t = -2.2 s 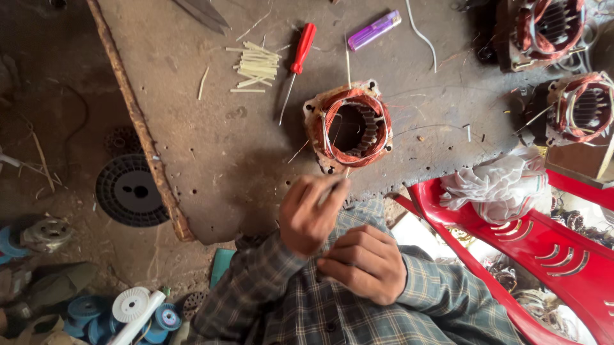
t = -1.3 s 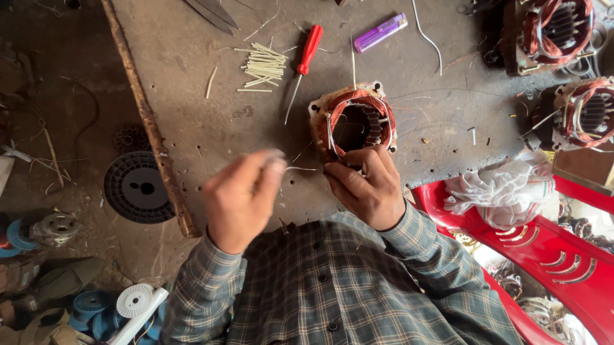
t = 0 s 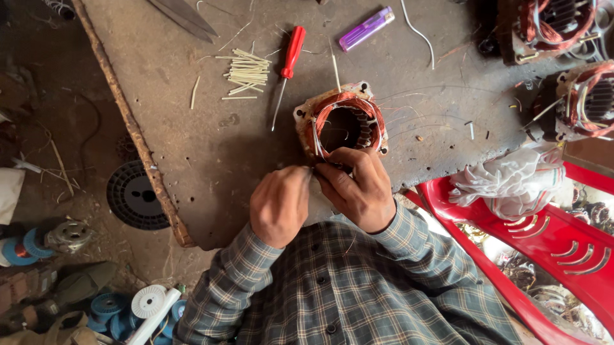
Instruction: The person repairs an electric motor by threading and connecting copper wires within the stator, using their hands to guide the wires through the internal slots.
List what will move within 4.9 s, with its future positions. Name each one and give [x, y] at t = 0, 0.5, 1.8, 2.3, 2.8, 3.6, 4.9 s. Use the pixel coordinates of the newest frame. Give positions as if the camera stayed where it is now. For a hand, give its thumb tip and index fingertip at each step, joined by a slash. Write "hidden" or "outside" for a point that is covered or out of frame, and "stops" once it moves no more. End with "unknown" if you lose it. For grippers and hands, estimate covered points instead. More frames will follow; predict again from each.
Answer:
left hand: [310, 172]/[302, 165] [302, 183]/[307, 167] [307, 177]/[306, 163] [306, 182]/[299, 168] [310, 179]/[301, 166] [310, 177]/[311, 183] [307, 180]/[301, 169]

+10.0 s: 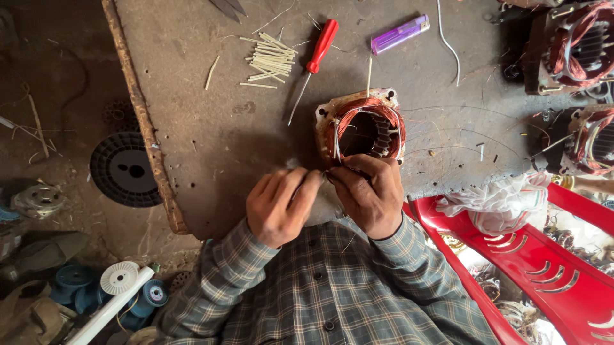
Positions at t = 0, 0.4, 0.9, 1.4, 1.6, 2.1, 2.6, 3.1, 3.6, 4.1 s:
copper-wound motor stator: [361, 131] [361, 133] [360, 132] [360, 129] [364, 135] [362, 134] [363, 135] [362, 134] [362, 133] [360, 145]
left hand: [316, 182]/[314, 171] [319, 183]/[312, 176] [316, 185]/[314, 174] [325, 232]/[328, 220] [310, 180]/[303, 161] [309, 176]/[303, 168] [317, 190]/[314, 185] [301, 165]/[296, 164] [275, 133]/[272, 125] [307, 154]/[313, 119]
right hand: [334, 177]/[336, 166] [335, 178]/[338, 168] [334, 177]/[337, 168] [333, 177]/[332, 165] [329, 180]/[327, 165] [324, 179]/[326, 165] [324, 176]/[328, 163] [325, 175]/[325, 166] [327, 175]/[325, 169] [338, 196]/[384, 165]

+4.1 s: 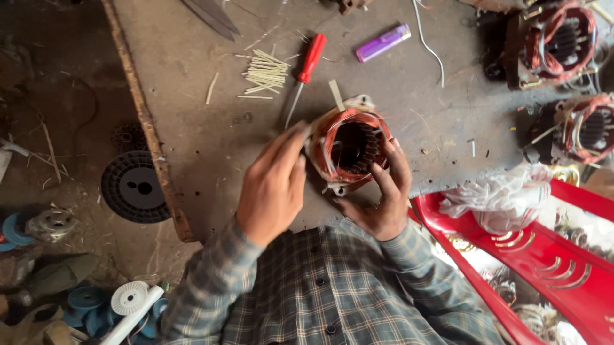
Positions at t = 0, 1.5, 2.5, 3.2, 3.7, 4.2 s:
copper-wound motor stator: [350, 145] [341, 146] [355, 125] stops
left hand: [300, 157]/[302, 124] [311, 191]/[321, 192] [328, 221]/[304, 181] [305, 179]/[294, 153] [296, 198]/[290, 179] [318, 197]/[304, 177]
right hand: [336, 197]/[375, 162] [333, 198]/[338, 182] [401, 160]/[400, 139] [370, 249]/[394, 232] [386, 175]/[394, 169] [409, 132]/[396, 154]

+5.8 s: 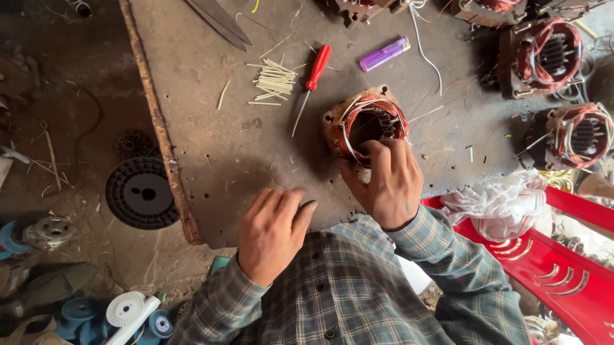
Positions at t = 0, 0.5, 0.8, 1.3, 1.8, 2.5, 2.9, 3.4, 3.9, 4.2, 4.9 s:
pale yellow insulation sleeve: hidden hidden hidden [278, 142] [258, 253] [267, 247] [286, 224] [341, 196] [318, 159] [324, 157] [324, 157]
left hand: [312, 204]/[301, 198] [302, 206]/[293, 205] [263, 125]/[262, 117] [276, 145]/[270, 140] [266, 256]/[247, 247] [274, 250]/[256, 242] [288, 227]/[279, 218] [340, 217]/[336, 206] [328, 182]/[324, 152] [311, 191]/[326, 162] [322, 201]/[315, 197]
right hand: [343, 163]/[362, 144] [351, 185]/[341, 164] [323, 304]/[309, 249] [353, 185]/[338, 165] [291, 222]/[289, 208] [293, 230]/[291, 215] [306, 219]/[307, 198] [333, 265]/[340, 251] [394, 176]/[397, 159] [335, 203]/[347, 186] [311, 241]/[318, 229]

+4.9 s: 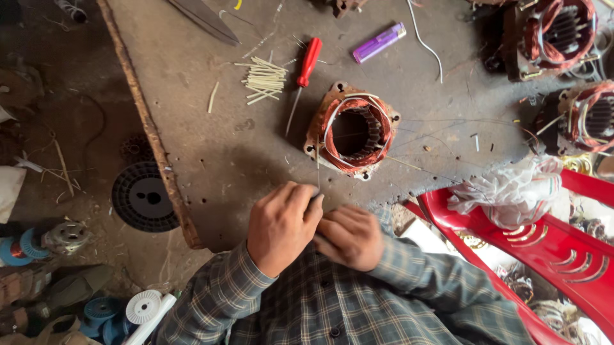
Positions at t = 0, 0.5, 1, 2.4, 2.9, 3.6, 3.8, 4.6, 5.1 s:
copper-wound motor stator: [352, 130] [353, 125] [370, 129] [355, 125] [354, 115] [351, 123] [350, 125] [353, 125] [351, 130]
left hand: [320, 196]/[312, 192] [310, 196]/[301, 190] [339, 202]/[330, 194] [326, 197]/[321, 189] [303, 157]/[295, 153] [320, 187]/[314, 183] [319, 188]/[315, 185] [320, 195]/[316, 191] [272, 136]/[267, 139]
right hand: [312, 236]/[318, 224] [338, 184]/[315, 166] [350, 177]/[337, 151] [330, 178]/[326, 162] [330, 173]/[323, 157] [329, 182]/[322, 162] [329, 184]/[322, 165] [331, 184]/[323, 166] [344, 196]/[346, 183]

